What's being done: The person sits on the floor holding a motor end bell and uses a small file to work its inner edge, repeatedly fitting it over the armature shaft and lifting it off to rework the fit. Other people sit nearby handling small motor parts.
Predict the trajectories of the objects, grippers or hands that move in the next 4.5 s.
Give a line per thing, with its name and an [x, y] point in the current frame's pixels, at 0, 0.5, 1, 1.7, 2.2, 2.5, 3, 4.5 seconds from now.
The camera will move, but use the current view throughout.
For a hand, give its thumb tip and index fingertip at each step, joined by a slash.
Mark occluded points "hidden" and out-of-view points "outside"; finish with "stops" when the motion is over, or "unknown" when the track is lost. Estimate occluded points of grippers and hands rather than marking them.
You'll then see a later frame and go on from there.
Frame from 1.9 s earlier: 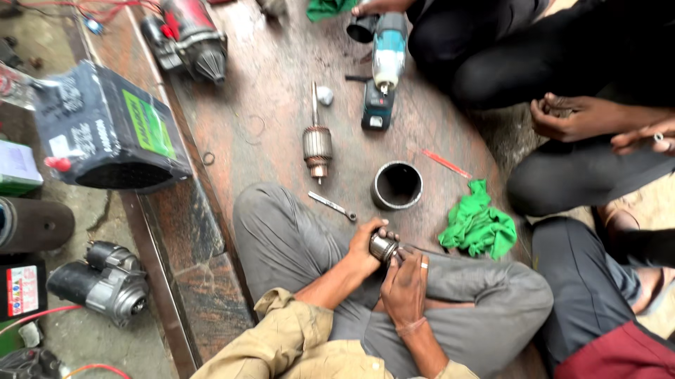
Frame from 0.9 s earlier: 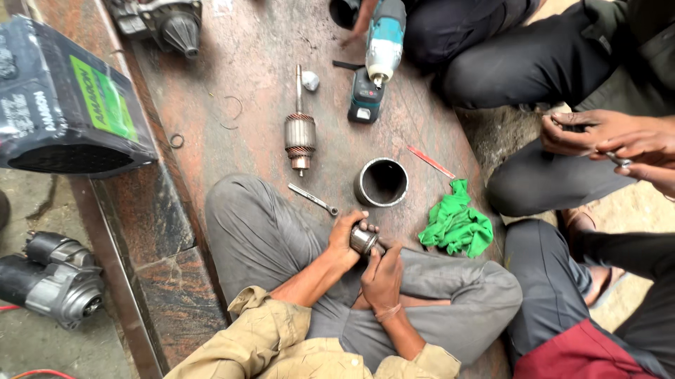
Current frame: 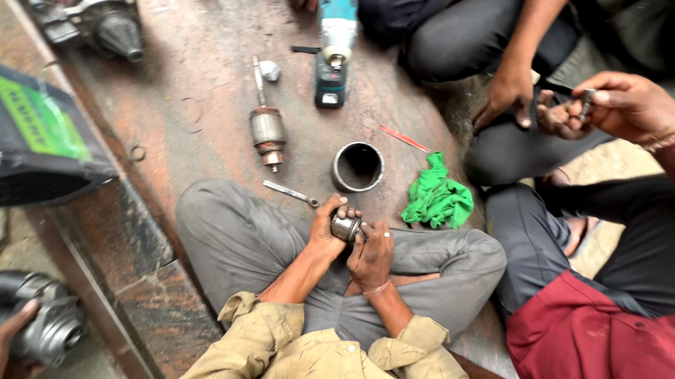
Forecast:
small motor armature with copper commutator: [346, 227] [353, 232] [353, 232] [350, 234] [341, 239] [330, 265] [320, 239] [247, 146]
red hacksaw blade: [405, 139] [405, 139] [405, 139] [405, 139] [405, 139] [405, 139] [405, 139] [404, 155]
dark brown sandpaper strip: [364, 233] hidden hidden hidden [399, 210] [390, 227] [392, 218] [392, 218]
left hand: [344, 193]/[337, 203] [364, 198]/[345, 208] [358, 200]/[340, 209] [351, 203]/[341, 212] [316, 201]/[322, 219] [281, 225]/[294, 243] [307, 219]/[307, 219] [250, 96]/[243, 108]
right hand: [359, 231]/[365, 220] [369, 224]/[362, 228] [369, 224]/[366, 231] [370, 229]/[366, 234] [389, 213]/[396, 206] [384, 215]/[393, 218] [395, 190]/[401, 174] [407, 163]/[411, 153]

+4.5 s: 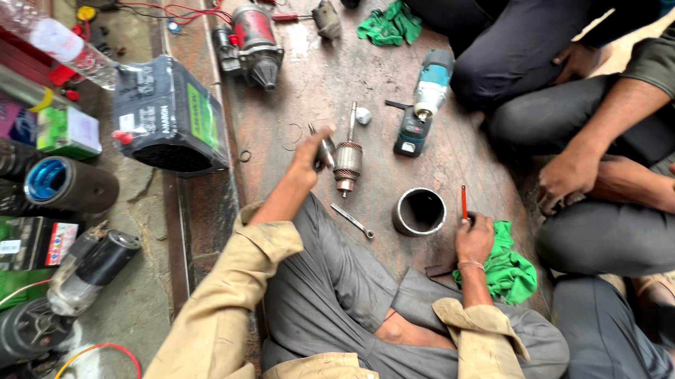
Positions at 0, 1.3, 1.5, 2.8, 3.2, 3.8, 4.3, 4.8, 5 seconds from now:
small motor armature with copper commutator: [325, 151] [436, 205] [438, 201] [440, 196] [446, 199] [446, 200] stops
red hacksaw blade: [464, 205] [473, 256] [473, 256] [452, 266] [449, 265] [442, 261] [442, 267] [448, 266] [453, 269]
left hand: [339, 111]/[331, 121] [449, 214]/[438, 184] [448, 214]/[439, 178] [450, 190]/[451, 181] [453, 190]/[455, 183] [454, 189]/[457, 186] stops
right hand: [464, 209]/[470, 200] [470, 237]/[479, 234] [471, 237]/[479, 236] [449, 232]/[454, 233] [451, 232]/[456, 232] [450, 235]/[456, 233] [452, 241]/[457, 237] stops

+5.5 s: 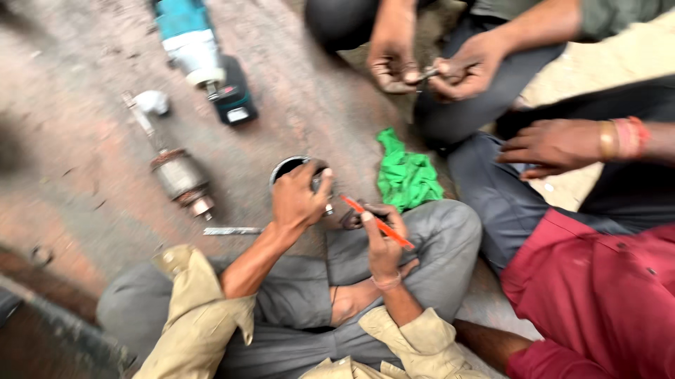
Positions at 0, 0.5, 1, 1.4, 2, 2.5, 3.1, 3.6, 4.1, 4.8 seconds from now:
red hacksaw blade: [377, 222] [381, 224] [375, 229] [372, 230] [362, 232] [357, 234] [366, 234] [369, 232] [364, 236] [470, 235]
right hand: [366, 213]/[367, 209] [370, 217]/[371, 211] [364, 220]/[366, 214] [360, 220]/[363, 217] [356, 221]/[356, 217] [348, 220]/[350, 216] [357, 225]/[360, 221] [358, 223]/[363, 219] [355, 226]/[361, 223] [475, 229]/[471, 226]

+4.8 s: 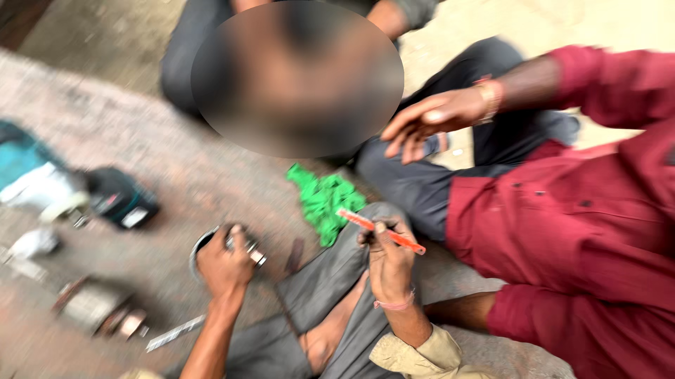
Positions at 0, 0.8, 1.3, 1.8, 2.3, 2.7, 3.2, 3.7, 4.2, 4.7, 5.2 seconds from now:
red hacksaw blade: [381, 232] [489, 222] [401, 224] [305, 257] [302, 262] [291, 273] [292, 276] [293, 270] [293, 281] stops
left hand: [236, 228]/[239, 227] [234, 233]/[235, 230] [237, 227]/[238, 227] [234, 229]/[234, 236] [228, 232]/[230, 229] stops
right hand: [382, 224]/[379, 223] [507, 226]/[495, 207] [405, 218]/[393, 208] [290, 258]/[293, 253] [286, 261]/[295, 256] [278, 268]/[285, 266] [280, 271]/[286, 270] [280, 263]/[289, 265] [282, 274]/[288, 274] stops

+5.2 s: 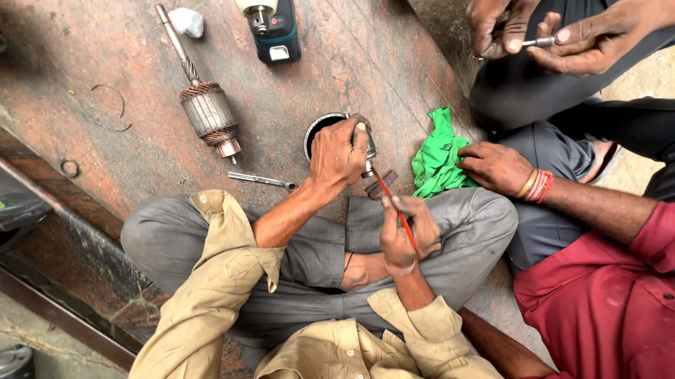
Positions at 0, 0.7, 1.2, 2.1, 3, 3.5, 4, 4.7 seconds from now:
red hacksaw blade: [397, 208] [407, 206] [395, 204] [392, 204] [481, 234] [530, 264] [472, 233] [405, 208]
right hand: [388, 194]/[397, 199] [393, 195]/[407, 198] [383, 191]/[396, 200] [381, 190]/[393, 202] [474, 210]/[483, 213] [533, 256]/[535, 249] [464, 221]/[468, 217] [393, 196]/[404, 200]

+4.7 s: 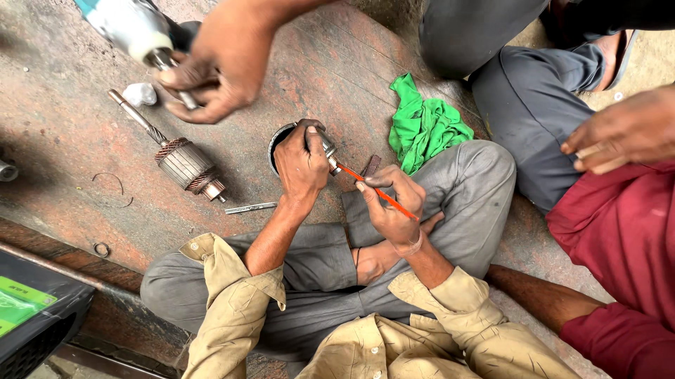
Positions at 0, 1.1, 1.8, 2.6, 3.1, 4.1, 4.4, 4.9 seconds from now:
red hacksaw blade: [377, 191] [372, 200] [375, 196] [384, 181] [383, 178] [383, 180] stops

